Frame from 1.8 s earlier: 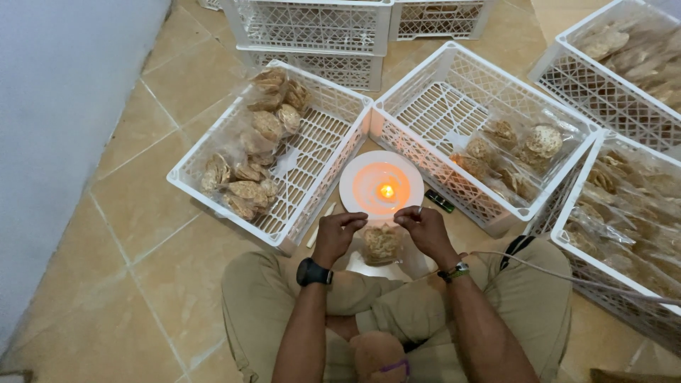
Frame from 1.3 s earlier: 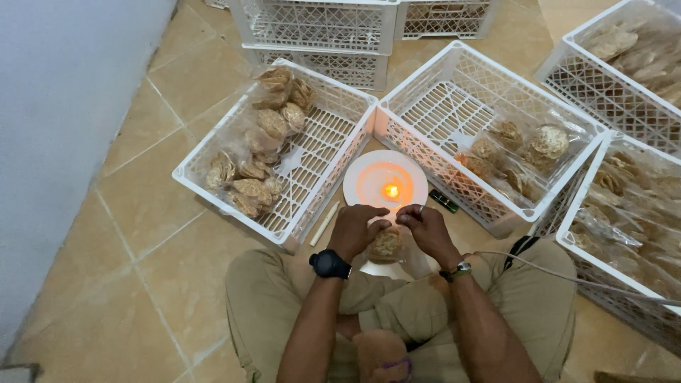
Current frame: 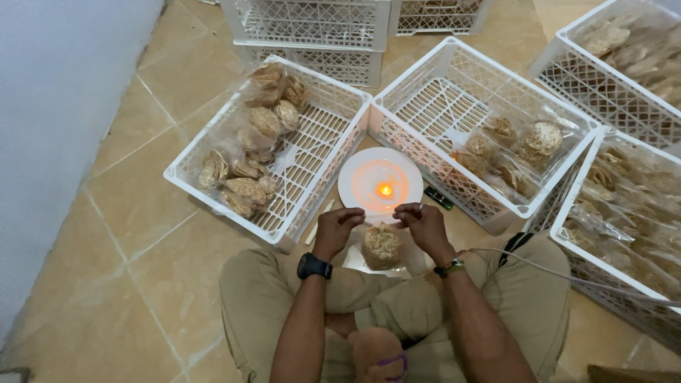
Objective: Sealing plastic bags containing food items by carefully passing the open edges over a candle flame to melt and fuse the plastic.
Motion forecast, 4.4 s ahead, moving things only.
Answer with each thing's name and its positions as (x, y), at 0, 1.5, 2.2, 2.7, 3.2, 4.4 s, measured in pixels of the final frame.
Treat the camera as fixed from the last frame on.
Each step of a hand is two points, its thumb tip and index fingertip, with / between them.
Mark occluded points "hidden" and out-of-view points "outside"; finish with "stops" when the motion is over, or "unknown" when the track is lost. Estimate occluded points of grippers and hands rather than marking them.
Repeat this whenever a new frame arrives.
left hand: (362, 217)/(364, 210) (382, 226)/(377, 211) (368, 219)/(370, 215) (363, 221)/(361, 212) (369, 224)/(370, 219) (372, 223)/(372, 221)
right hand: (401, 216)/(395, 210) (390, 219)/(391, 212) (398, 216)/(396, 209) (397, 213)/(394, 209) (380, 225)/(378, 210) (380, 222)/(380, 218)

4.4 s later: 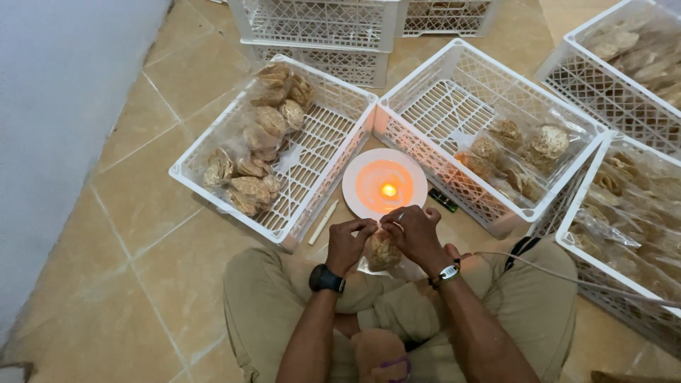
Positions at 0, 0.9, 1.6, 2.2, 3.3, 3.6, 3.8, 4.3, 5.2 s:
left hand: (376, 225)/(376, 222) (372, 225)/(372, 221) (371, 227)/(376, 223) (371, 223)/(367, 222) (363, 216)/(365, 214) (362, 217)/(362, 212) (360, 219)/(361, 213) (363, 221)/(366, 222) (379, 220)/(371, 207)
right hand: (384, 223)/(384, 220) (383, 221)/(379, 215) (385, 224)/(382, 224) (394, 223)/(394, 219) (392, 219)/(397, 214) (396, 215)/(399, 208) (397, 215)/(399, 209) (402, 214)/(401, 210) (394, 219)/(393, 213)

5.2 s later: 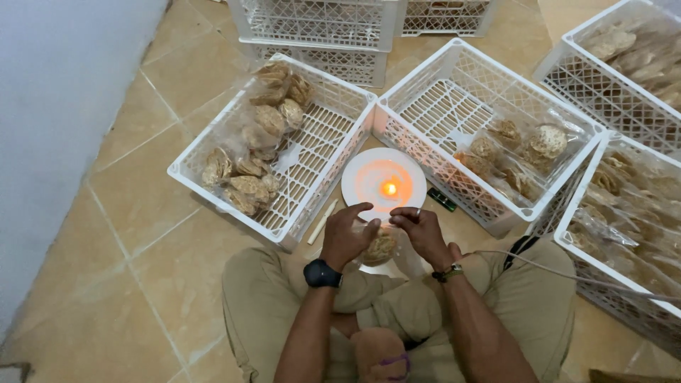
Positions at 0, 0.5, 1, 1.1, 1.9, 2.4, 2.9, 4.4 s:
left hand: (378, 219)/(370, 207) (383, 219)/(381, 219) (383, 218)/(379, 221) (383, 220)/(379, 222) (360, 218)/(361, 212) (362, 217)/(364, 213) (384, 213)/(385, 214) (363, 219)/(363, 214)

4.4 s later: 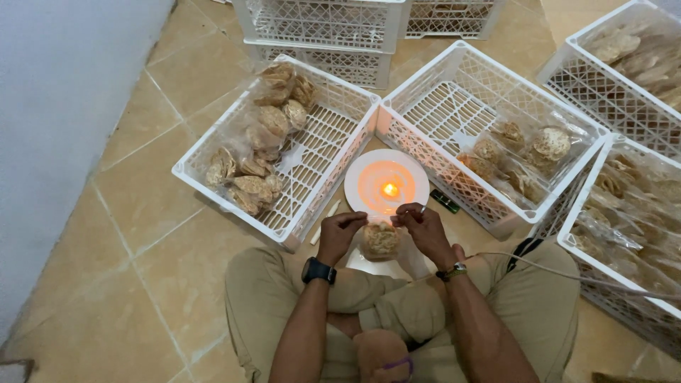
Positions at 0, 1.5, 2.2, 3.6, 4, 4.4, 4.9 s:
left hand: (365, 219)/(365, 214) (366, 215)/(363, 209) (375, 220)/(373, 214) (392, 212)/(387, 214) (388, 209)/(383, 212) (397, 215)/(392, 212) (392, 211)/(389, 210)
right hand: (401, 214)/(394, 212) (396, 216)/(399, 207) (391, 219)/(396, 201) (401, 208)/(404, 202) (398, 211)/(399, 205) stops

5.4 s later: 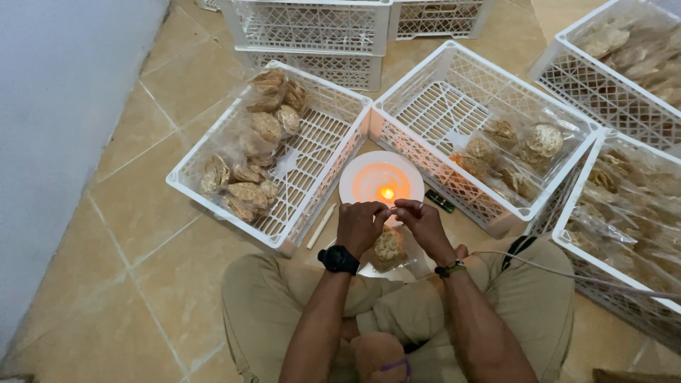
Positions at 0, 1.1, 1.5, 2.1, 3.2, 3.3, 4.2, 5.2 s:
left hand: (390, 207)/(386, 210) (378, 212)/(379, 212) (378, 217)/(377, 214) (368, 223)/(366, 217) (359, 220)/(362, 213) (359, 220)/(362, 212) (393, 213)/(389, 214) (389, 202)/(385, 211)

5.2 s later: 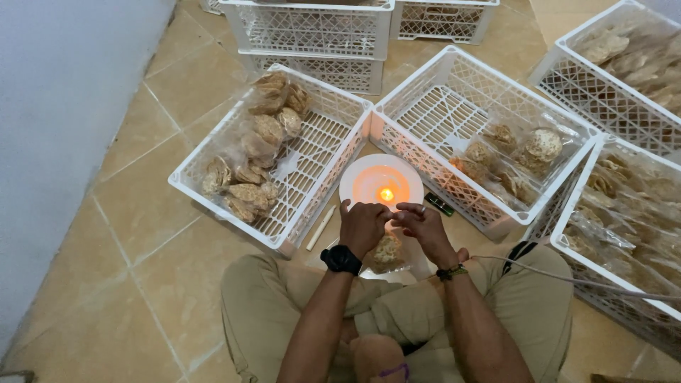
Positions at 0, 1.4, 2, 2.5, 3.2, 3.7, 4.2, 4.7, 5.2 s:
left hand: (390, 206)/(387, 215) (390, 215)/(389, 215) (381, 219)/(378, 217) (379, 216)/(374, 219) (383, 218)/(379, 218) (375, 227)/(371, 222) (368, 227)/(367, 215) (364, 222)/(368, 218) (365, 216)/(369, 219)

